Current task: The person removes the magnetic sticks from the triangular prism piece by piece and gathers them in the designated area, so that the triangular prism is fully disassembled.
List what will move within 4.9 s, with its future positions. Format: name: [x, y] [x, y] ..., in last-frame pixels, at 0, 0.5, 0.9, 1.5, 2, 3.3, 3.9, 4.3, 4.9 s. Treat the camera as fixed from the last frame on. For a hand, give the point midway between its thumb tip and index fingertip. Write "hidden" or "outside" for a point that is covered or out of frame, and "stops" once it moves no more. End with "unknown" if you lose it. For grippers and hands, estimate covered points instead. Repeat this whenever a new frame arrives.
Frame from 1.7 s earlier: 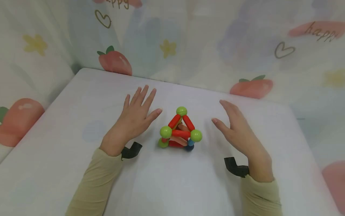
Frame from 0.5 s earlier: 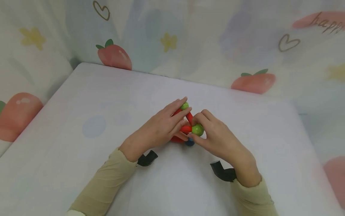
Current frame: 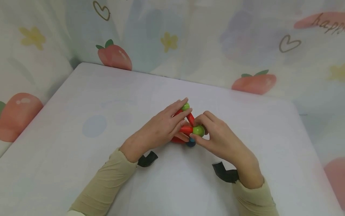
green magnetic ball: [199, 131] [198, 130] [199, 131] [201, 128] [205, 127] [221, 115] [224, 116] stops
right hand: [199, 133] [200, 132] [200, 133] [204, 128] [205, 129] [222, 115] [225, 115] [227, 118] [230, 117]

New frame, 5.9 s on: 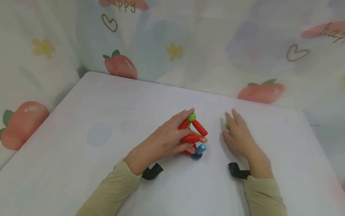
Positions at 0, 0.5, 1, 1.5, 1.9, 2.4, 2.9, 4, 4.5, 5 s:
red magnetic stick: [200, 128] [200, 128] [200, 128] [202, 127] [203, 126] [207, 126] [225, 122] [239, 131] [235, 133] [233, 134]
left hand: [200, 143] [201, 143] [199, 139] [200, 131] stops
right hand: [230, 121] [226, 116] [209, 127] [203, 128] [204, 126] [208, 126] [226, 122] [239, 130] [236, 133] [234, 134]

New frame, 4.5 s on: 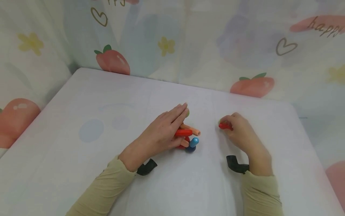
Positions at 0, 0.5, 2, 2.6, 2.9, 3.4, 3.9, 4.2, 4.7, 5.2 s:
red magnetic stick: [184, 133] [184, 133] [184, 133] [184, 133] [184, 133] [184, 133] [183, 134] [182, 133] [198, 123] [223, 116]
right hand: [228, 127] [226, 128] [234, 130] [230, 123] [217, 125] [190, 135] [186, 135] [187, 133] [203, 125] [226, 115]

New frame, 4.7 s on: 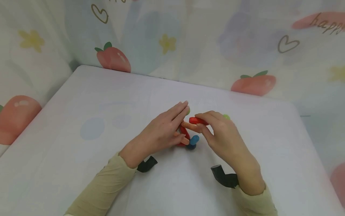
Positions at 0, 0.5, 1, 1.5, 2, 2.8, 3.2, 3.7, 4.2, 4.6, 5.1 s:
red magnetic stick: [198, 121] [223, 114] [235, 116] [229, 124] [224, 128] [223, 130] hidden hidden hidden [225, 132] [225, 132]
blue magnetic stick: [194, 140] [194, 140] [194, 140] [194, 140] [194, 140] [194, 140] [194, 140] [194, 140] [195, 140] [196, 140] [202, 140]
right hand: [203, 123] [226, 113] [236, 116] [230, 125] [227, 128] [230, 129] [221, 126] [209, 138] [203, 143] [203, 142] [207, 140]

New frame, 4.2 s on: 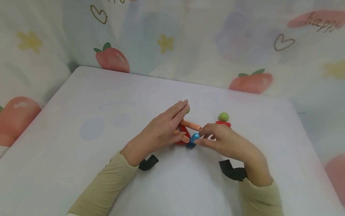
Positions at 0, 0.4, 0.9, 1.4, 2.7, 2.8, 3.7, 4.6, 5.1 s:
blue magnetic stick: [195, 138] [196, 137] [202, 137] [203, 137] [219, 131] [221, 131] [228, 129] [221, 133] [221, 133]
right hand: [203, 141] [203, 140] [207, 138] [203, 139] [219, 134] [220, 133] [228, 131] stops

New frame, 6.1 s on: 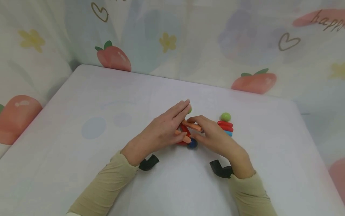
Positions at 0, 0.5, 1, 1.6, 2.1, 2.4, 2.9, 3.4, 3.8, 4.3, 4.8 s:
long peach magnetic stick: [193, 126] [192, 127] [192, 127] [201, 120] [223, 115] [232, 111] [241, 107] [246, 113] [246, 119] [246, 126] [244, 128]
right hand: [195, 129] [191, 128] [192, 127] [202, 120] [225, 113] [234, 109] [243, 106] [249, 111] [246, 116] [244, 125] [243, 124]

